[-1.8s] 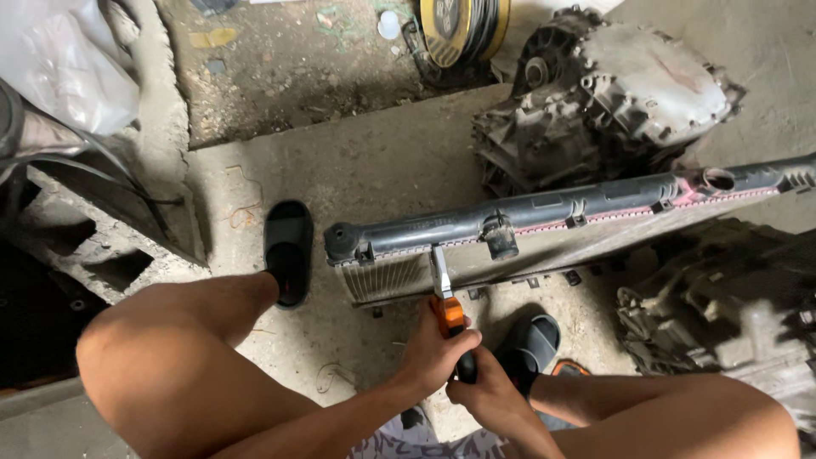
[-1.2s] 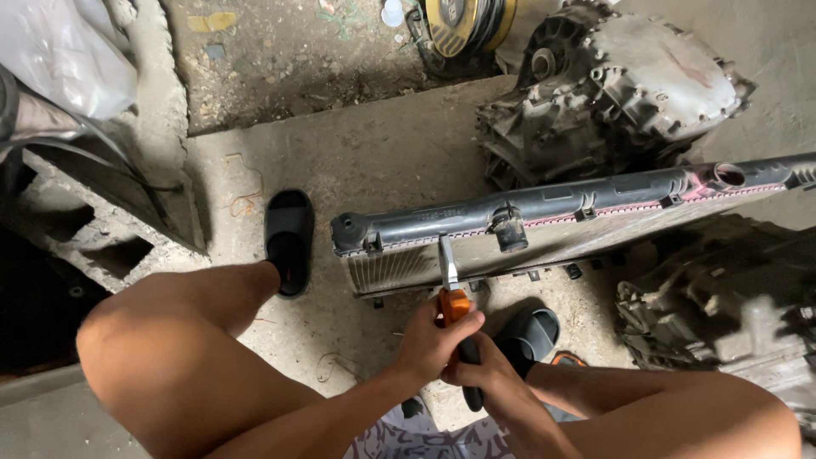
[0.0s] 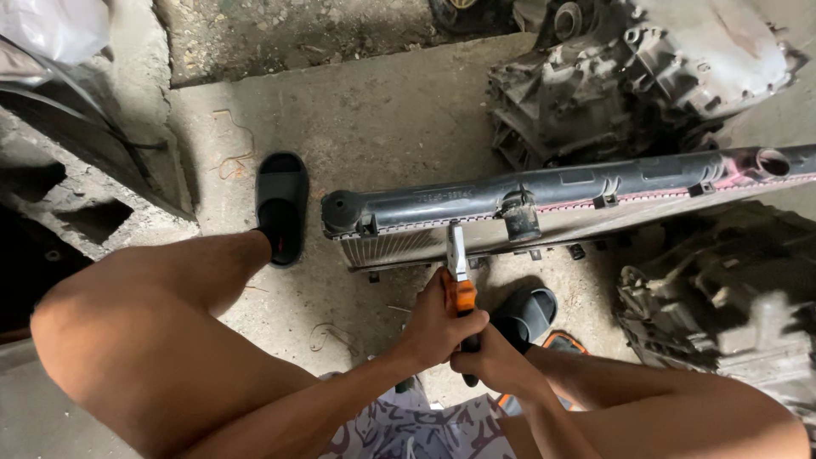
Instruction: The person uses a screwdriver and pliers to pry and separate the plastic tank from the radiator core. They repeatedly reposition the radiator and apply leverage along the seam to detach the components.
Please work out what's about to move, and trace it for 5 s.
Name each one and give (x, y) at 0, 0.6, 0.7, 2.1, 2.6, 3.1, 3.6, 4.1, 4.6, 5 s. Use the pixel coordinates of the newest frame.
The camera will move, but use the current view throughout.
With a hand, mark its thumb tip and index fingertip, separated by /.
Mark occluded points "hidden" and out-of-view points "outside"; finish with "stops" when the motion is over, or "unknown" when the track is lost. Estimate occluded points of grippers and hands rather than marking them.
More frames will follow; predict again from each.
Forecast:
orange and black pliers: (462, 292) (466, 292) (472, 291) (431, 304) (464, 324) (464, 312) (496, 313) (530, 301) (502, 357) (452, 333)
car radiator with black plastic tank: (576, 208) (568, 179) (571, 177) (528, 191) (525, 205) (515, 213) (545, 209) (564, 215) stops
left hand: (484, 313)/(463, 292) (490, 319)/(468, 296) (494, 321)/(474, 302) (535, 184)/(535, 136) (519, 221)/(521, 184) (524, 235)/(511, 199) (548, 228)/(556, 170) outside (490, 387)/(472, 335) (471, 351)/(463, 317)
right hand: (453, 361)/(451, 348) (453, 354)/(449, 331) (460, 350)/(455, 324) (418, 343)/(416, 315) (440, 398)/(452, 353) (438, 389)/(443, 337) (461, 392)/(467, 343) (499, 368)/(499, 315) (478, 414)/(487, 385) (448, 417)/(456, 350)

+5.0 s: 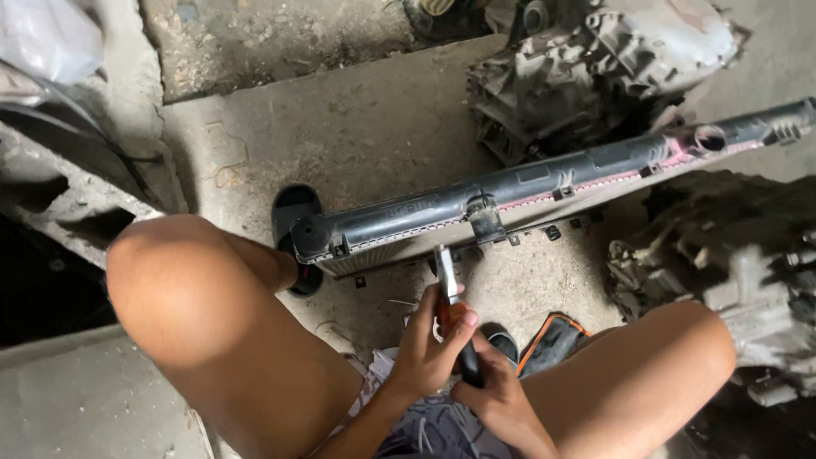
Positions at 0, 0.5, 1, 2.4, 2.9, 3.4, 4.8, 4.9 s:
orange and black pliers: (453, 310) (441, 299) (445, 295) (455, 299) stops
left hand: (471, 318)/(462, 291) (456, 294)/(447, 276) (458, 291)/(453, 273) (473, 316)/(449, 276) (475, 319)/(454, 281) (475, 316)/(459, 281) (476, 318)/(458, 263) (476, 316)/(460, 260)
right hand: (455, 393)/(458, 329) (450, 382)/(446, 319) (450, 373)/(442, 339) (460, 382)/(453, 331) (454, 396)/(451, 358) (466, 401)/(451, 366) (462, 386)/(459, 373) (461, 389)/(459, 375)

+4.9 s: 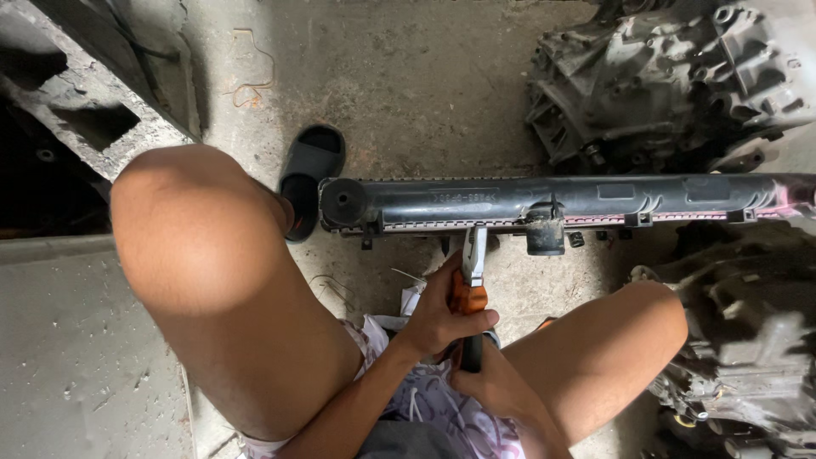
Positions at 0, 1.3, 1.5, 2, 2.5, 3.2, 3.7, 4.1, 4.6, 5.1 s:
orange and black pliers: (472, 296) (478, 295) (477, 296) (474, 292) (477, 297) (484, 303) (489, 306) (488, 300) (467, 296) (464, 296)
left hand: (496, 320)/(490, 254) (499, 320)/(489, 264) (498, 319)/(489, 263) (501, 312)/(488, 276) (505, 311)/(487, 280) (507, 315)/(490, 278) (514, 318)/(499, 299) (512, 317)/(494, 288) (490, 312)/(475, 270) (484, 309)/(468, 265)
right hand: (453, 379)/(454, 363) (455, 375)/(456, 343) (455, 375)/(456, 344) (447, 367)/(453, 329) (458, 374)/(454, 357) (462, 392)/(457, 356) (473, 412)/(461, 376) (468, 398)/(468, 371) (450, 377)/(454, 355) (444, 377)/(449, 350)

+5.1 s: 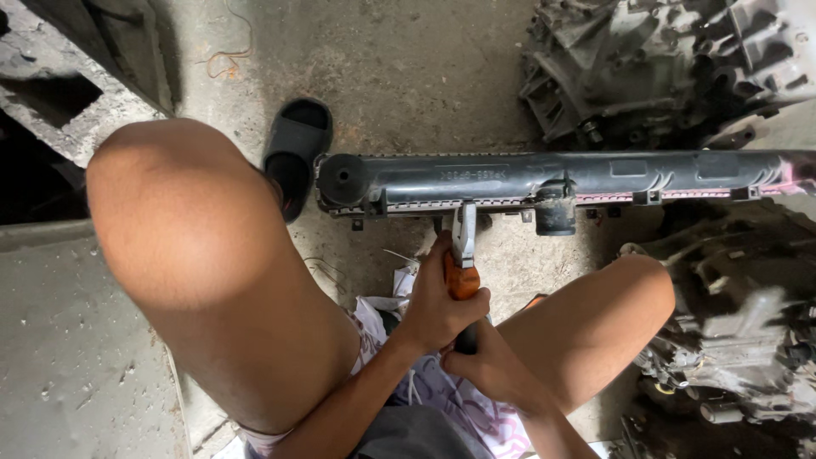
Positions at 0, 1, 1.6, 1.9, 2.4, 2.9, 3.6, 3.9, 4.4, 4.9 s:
orange and black pliers: (464, 278) (482, 282) (475, 293) (476, 279) (470, 259) (469, 235) (470, 269) (461, 238) (471, 237) (464, 280)
car radiator with black plastic tank: (597, 182) (597, 182) (597, 182) (597, 182) (603, 182) (608, 179) (612, 181) stops
left hand: (487, 291)/(469, 246) (503, 300)/(488, 279) (487, 312)/(486, 274) (459, 231)/(482, 156) (432, 196)/(438, 151) (435, 196)/(439, 146) (436, 192)/(439, 146) (436, 195)/(440, 149) (434, 196)/(442, 146) (432, 191)/(448, 130)
right hand: (443, 360)/(447, 332) (470, 389)/(460, 364) (438, 311)/(446, 285) (452, 266)/(455, 250) (444, 242)/(448, 237) (451, 232)/(457, 235) (457, 244)/(461, 240) (448, 237)/(456, 235) (462, 241)/(465, 235) (443, 289)/(451, 281)

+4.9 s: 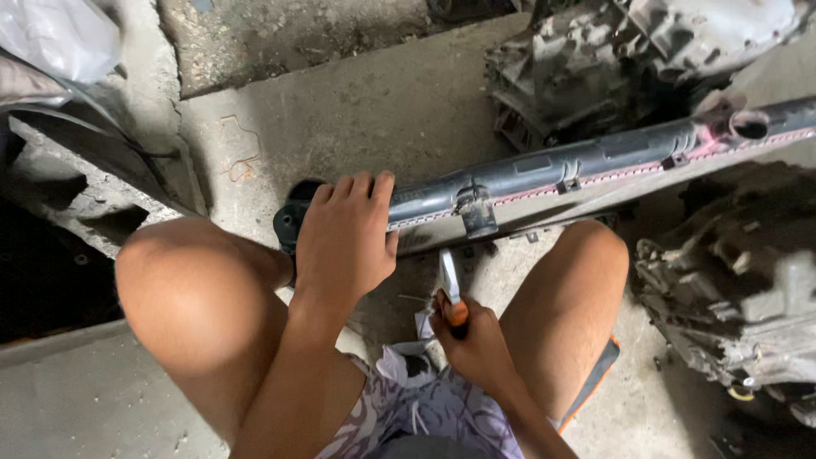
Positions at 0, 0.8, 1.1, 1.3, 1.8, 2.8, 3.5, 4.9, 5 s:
orange and black pliers: (454, 306) (481, 312) (495, 314) (503, 332) (462, 348) (472, 348) (454, 360) (438, 308) (434, 293)
car radiator with black plastic tank: (541, 186) (534, 155) (563, 147) (557, 146) (543, 182) (566, 208) (548, 198) (533, 184) (533, 184)
left hand: (389, 231)/(386, 180) (450, 216)/(409, 170) (522, 88)/outside (512, 94)/(490, 20) (443, 182)/(462, 119) (429, 207)/(464, 151) (424, 190)/(452, 136) (438, 304)/(413, 267) (442, 296)/(425, 265)
right hand: (435, 318)/(443, 310) (474, 367)/(476, 349) (482, 367)/(478, 334) (482, 376)/(490, 340) (450, 400)/(451, 367) (453, 398)/(455, 372) (442, 424)/(440, 378) (424, 376)/(434, 314) (420, 349)/(430, 298)

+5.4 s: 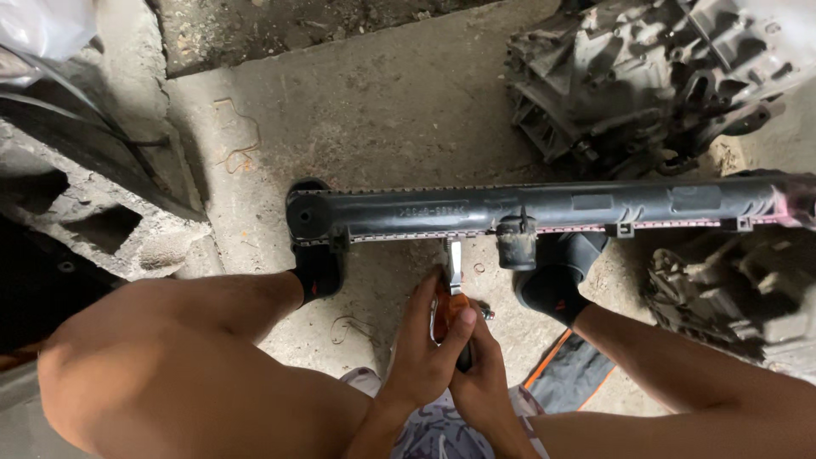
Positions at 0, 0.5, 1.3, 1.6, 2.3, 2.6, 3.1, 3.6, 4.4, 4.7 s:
orange and black pliers: (455, 303) (456, 303) (455, 308) (453, 312) (462, 320) (459, 315) (446, 313) (446, 316) (457, 317) (461, 317)
left hand: (469, 311)/(449, 270) (470, 310)/(453, 272) (472, 316)/(459, 281) (477, 333)/(474, 298) (485, 336)/(482, 317) (482, 344)/(468, 306) (472, 336)/(451, 303) (471, 332)/(463, 322) (480, 340)/(461, 309) (483, 339)/(470, 304)
right hand: (438, 352)/(445, 309) (436, 361)/(445, 308) (432, 399)/(428, 344) (439, 401)/(438, 344) (452, 425)/(437, 360) (442, 404)/(439, 389) (431, 399)/(427, 376) (433, 402)/(428, 349) (441, 403)/(435, 375) (442, 397)/(437, 358)

